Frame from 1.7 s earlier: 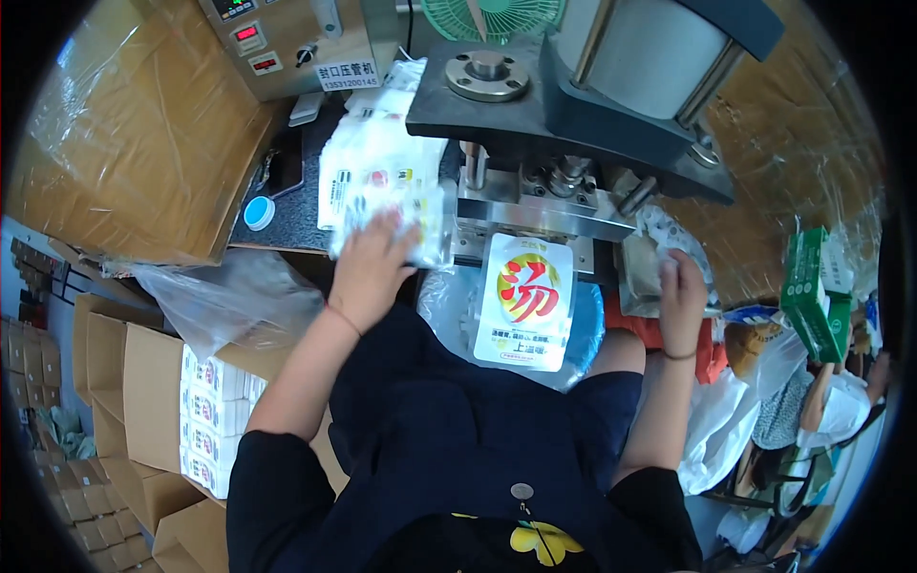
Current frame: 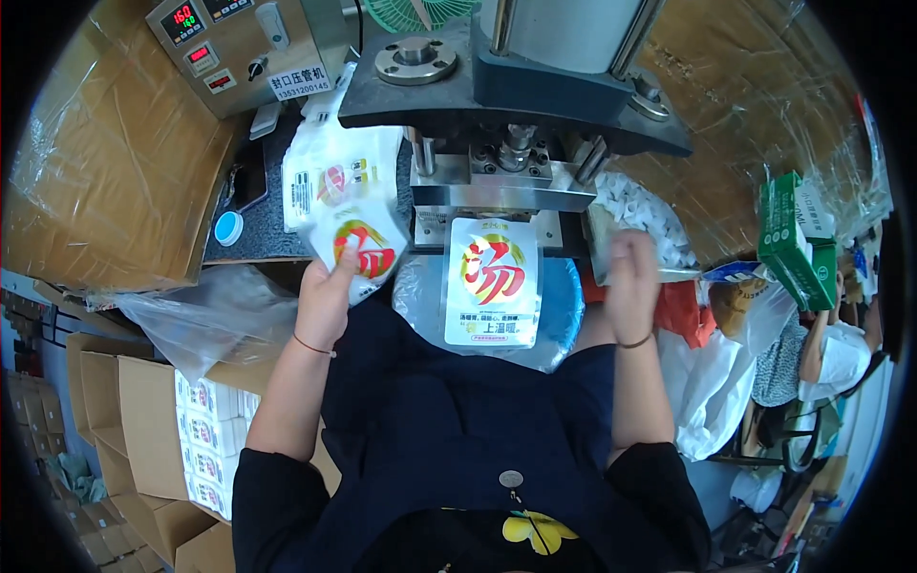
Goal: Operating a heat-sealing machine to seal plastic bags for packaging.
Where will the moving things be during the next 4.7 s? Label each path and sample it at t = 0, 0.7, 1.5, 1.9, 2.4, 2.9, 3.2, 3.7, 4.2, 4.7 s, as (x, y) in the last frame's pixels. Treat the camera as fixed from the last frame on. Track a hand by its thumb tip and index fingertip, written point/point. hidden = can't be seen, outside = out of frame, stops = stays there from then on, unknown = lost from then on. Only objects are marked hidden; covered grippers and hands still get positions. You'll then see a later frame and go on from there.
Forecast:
white printed pouch: (358, 246) (502, 318) (496, 284) (496, 284) hidden hidden hidden hidden hidden hidden
white printed pouch: (338, 179) (338, 179) (341, 185) (423, 282) (529, 344) (370, 318) (369, 339) (376, 332) (497, 316) (526, 349)
white plastic spout: hidden hidden hidden (534, 286) (547, 265) hidden hidden hidden (553, 277) (550, 281)
left hand: (362, 255)/(372, 246) (497, 329)/(499, 330) (384, 203)/(353, 169) (414, 288)/(417, 283) (518, 339)/(530, 336) (356, 311)/(372, 288) (357, 330)/(371, 323) (363, 322)/(382, 307) (486, 325)/(476, 324) (521, 352)/(534, 346)
right hand: (608, 246)/(604, 244) (529, 248)/(531, 242) (623, 250)/(623, 237) (553, 277)/(552, 269) (563, 265)/(554, 256) (577, 334)/(577, 334) (506, 322)/(512, 310) (482, 333)/(485, 323) (563, 285)/(559, 277) (556, 275)/(546, 261)

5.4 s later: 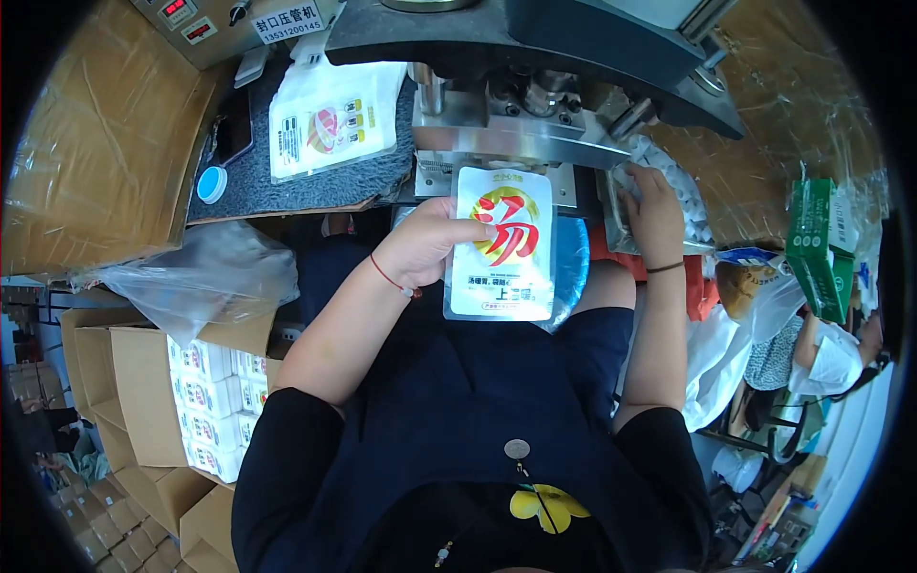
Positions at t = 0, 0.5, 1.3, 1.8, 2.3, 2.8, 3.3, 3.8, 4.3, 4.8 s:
white printed pouch: (331, 130) (357, 200) (521, 301) (501, 254) (501, 254) hidden hidden hidden hidden hidden
white printed pouch: hidden (330, 127) (330, 127) (330, 127) (445, 244) (526, 307) (508, 268) (508, 268) hidden hidden
white printed pouch: hidden hidden hidden hidden (331, 133) (331, 133) (328, 129) (456, 252) (523, 299) (538, 306)
white plastic spout: hidden (668, 197) (548, 220) hidden hidden hidden hidden hidden hidden hidden
white plastic spout: hidden hidden hidden (638, 194) (537, 226) (550, 223) hidden hidden hidden hidden
white plastic spout: hidden hidden hidden hidden hidden hidden hidden (560, 222) (575, 225) (588, 222)
left hand: (496, 228)/(505, 215) (365, 215)/(369, 187) (518, 296)/(526, 288) (409, 150)/(386, 121) (430, 246)/(431, 243) (519, 299)/(530, 291) (380, 146)/(347, 108) (444, 250)/(448, 250) (510, 283)/(512, 302) (532, 308)/(528, 314)
right hand: (626, 194)/(631, 170) (663, 197)/(666, 184) (613, 206)/(611, 185) (631, 197)/(643, 180) (552, 227)/(548, 215) (604, 205)/(601, 191) (638, 189)/(634, 172) (567, 222)/(563, 211) (575, 217)/(572, 206) (588, 222)/(583, 222)

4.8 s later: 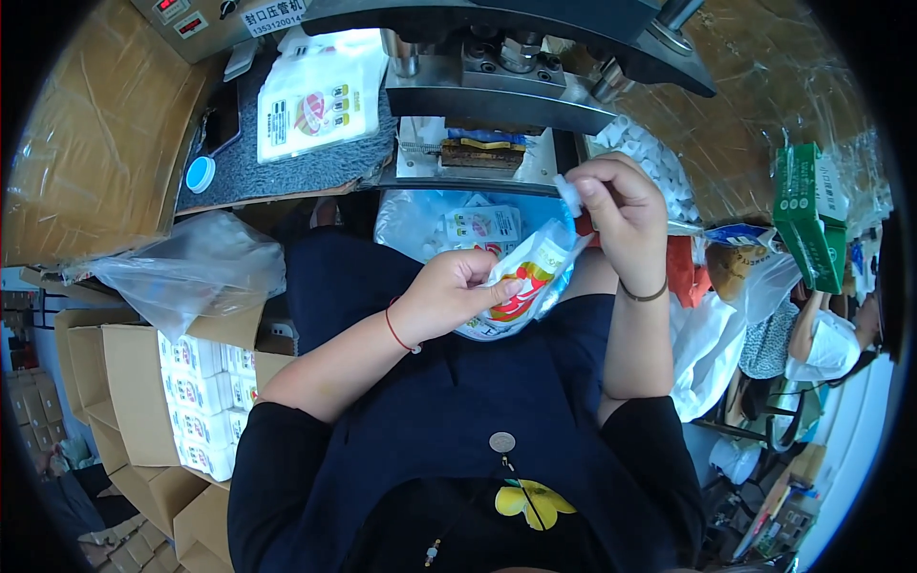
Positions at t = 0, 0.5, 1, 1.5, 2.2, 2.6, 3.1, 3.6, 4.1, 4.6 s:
white printed pouch: (521, 284) (524, 285) (519, 285) (480, 221) hidden hidden hidden hidden hidden hidden
white printed pouch: (317, 113) (317, 113) (317, 113) (317, 113) (479, 254) (505, 258) (486, 218) (486, 218) hidden hidden
white printed pouch: hidden hidden hidden hidden (314, 114) (314, 114) (312, 117) (447, 233) (516, 284) (480, 218)
white plastic spout: (567, 193) (557, 216) (554, 215) hidden hidden hidden hidden hidden hidden hidden
white plastic spout: hidden hidden hidden hidden (490, 181) (524, 178) hidden hidden hidden hidden
white plastic spout: hidden hidden hidden hidden hidden hidden hidden (605, 184) (544, 221) hidden
left hand: (515, 285)/(512, 293) (519, 289)/(531, 290) (510, 295)/(522, 291) (416, 151)/(397, 133) (468, 245)/(469, 246) (500, 265)/(513, 249) (364, 150)/(348, 110) (434, 236)/(429, 231) (502, 274)/(516, 273) (445, 162)/(433, 146)
right hand: (567, 192)/(562, 194) (565, 204)/(554, 198) (583, 197)/(568, 173) (616, 178)/(616, 156) (508, 178)/(508, 178) (614, 178)/(614, 159) (626, 181)/(627, 163) (603, 185)/(599, 164) (550, 207)/(537, 197) (617, 183)/(612, 165)

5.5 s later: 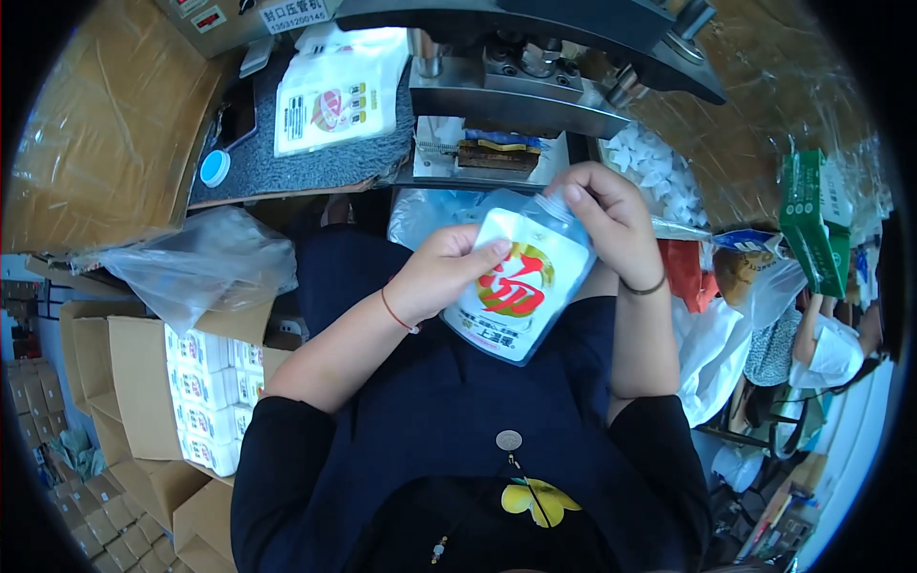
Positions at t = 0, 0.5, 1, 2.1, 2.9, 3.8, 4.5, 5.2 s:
white printed pouch: (517, 282) (533, 276) (502, 230) (497, 232) (501, 241) (506, 334) (494, 316) (498, 312)
white plastic spout: (555, 205) (573, 211) (507, 144) hidden hidden hidden hidden hidden
left hand: (507, 241)/(516, 254) (530, 252)/(536, 262) (499, 218)/(507, 202) (498, 260)/(473, 211) (491, 236)/(483, 225) (468, 337)/(483, 332) (469, 332)/(486, 326) (467, 321)/(474, 321)
right hand: (561, 192)/(554, 193) (583, 205)/(577, 204) (629, 179)/(628, 155) (635, 172)/(641, 162) (628, 174)/(631, 168) (527, 256)/(523, 257) (507, 241)/(512, 235) (512, 214)/(514, 205)

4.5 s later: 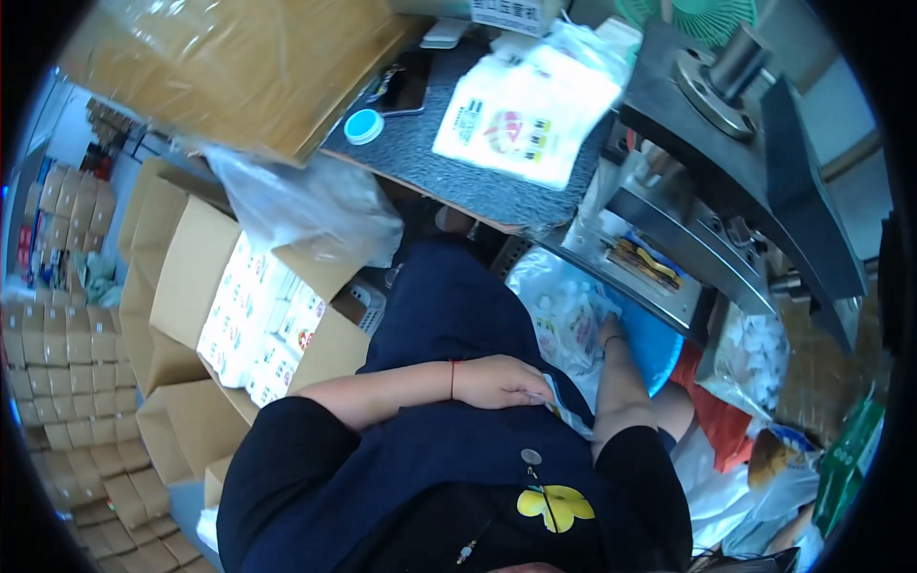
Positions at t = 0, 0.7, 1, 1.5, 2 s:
white printed pouch: (565, 407) (568, 402) (559, 347) (600, 415) (616, 331)
white plastic spout: hidden hidden (613, 331) (651, 377) hidden
left hand: (533, 405)/(550, 407) (538, 396)/(542, 397) (547, 352)/(543, 349) (595, 403)/(597, 410) (623, 326)/(635, 312)
right hand: (598, 320)/(603, 316) (615, 299)/(620, 290) (610, 347)/(611, 331) (666, 367)/(651, 366) (731, 334)/(735, 316)

